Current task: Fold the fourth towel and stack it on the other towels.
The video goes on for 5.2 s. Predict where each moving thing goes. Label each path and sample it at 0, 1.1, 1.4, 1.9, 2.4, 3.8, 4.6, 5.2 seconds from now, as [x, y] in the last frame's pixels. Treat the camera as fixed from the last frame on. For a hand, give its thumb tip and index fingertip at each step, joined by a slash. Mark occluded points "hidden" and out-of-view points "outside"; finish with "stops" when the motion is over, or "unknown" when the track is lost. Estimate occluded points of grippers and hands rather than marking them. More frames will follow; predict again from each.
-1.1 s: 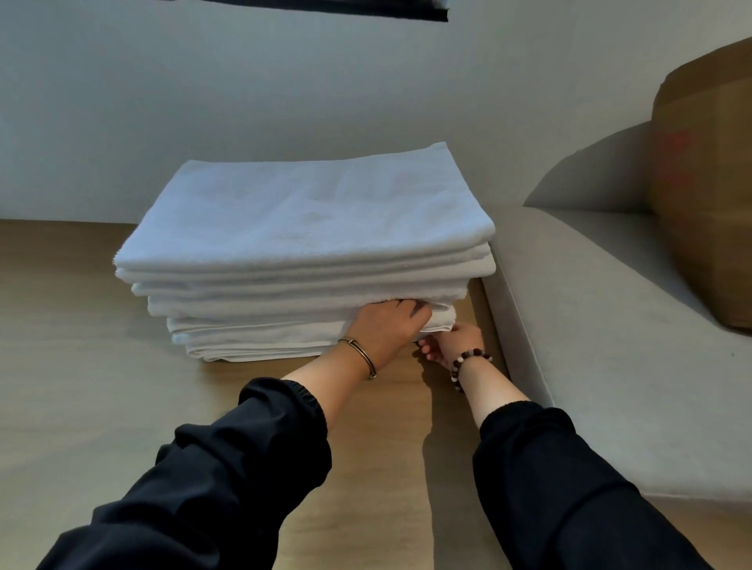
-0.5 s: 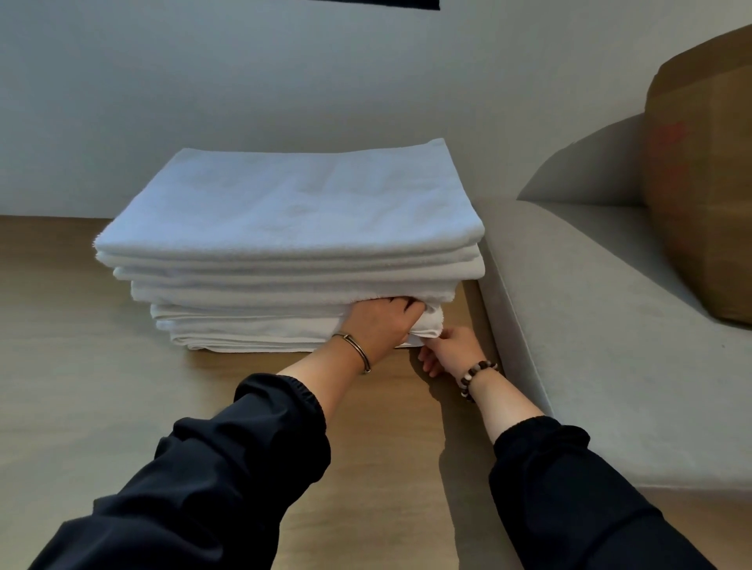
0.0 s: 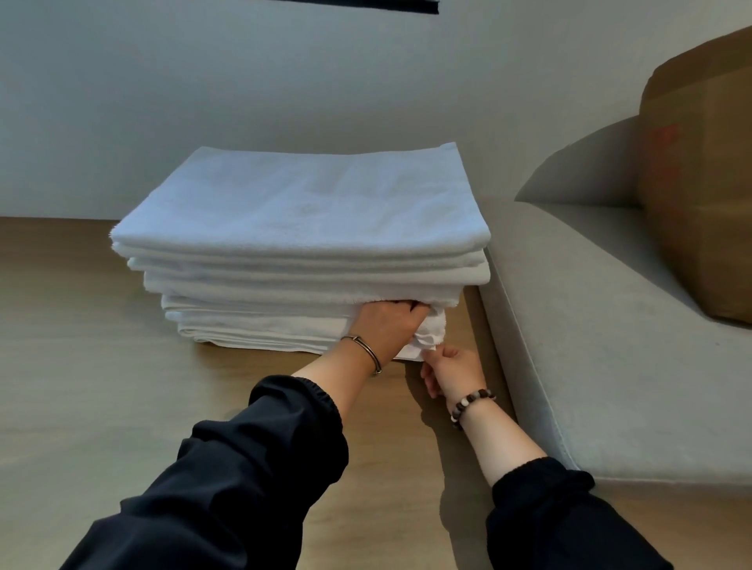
left hand: [397, 350]/[411, 322] [338, 387]/[377, 348] [348, 376]/[381, 333] [367, 331]/[372, 326] [397, 314]/[392, 318] [402, 296]/[433, 241] [350, 295]/[380, 229] [291, 281]/[320, 220]
right hand: [424, 353]/[423, 366] [448, 339]/[439, 347] [431, 323]/[435, 344] [454, 327]/[450, 324] [489, 273]/[470, 276] [429, 332]/[432, 329] [400, 341]/[399, 365] [344, 320]/[340, 328]

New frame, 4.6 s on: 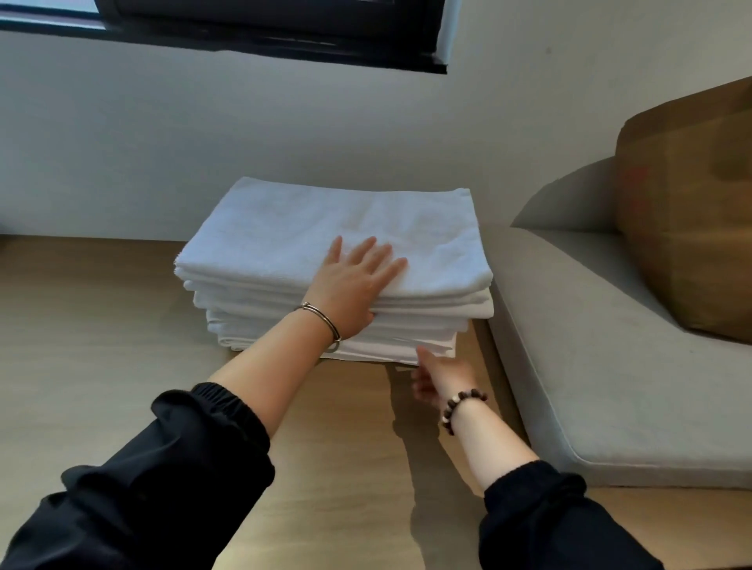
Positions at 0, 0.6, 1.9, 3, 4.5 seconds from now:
left hand: [376, 306]/[403, 250] [325, 293]/[352, 242] [338, 298]/[353, 243] [338, 281]/[345, 241] [302, 225]/[299, 203]
right hand: [417, 348]/[417, 369] [367, 330]/[365, 336] [415, 311]/[412, 319] [382, 278]/[375, 300] [330, 217]/[342, 203]

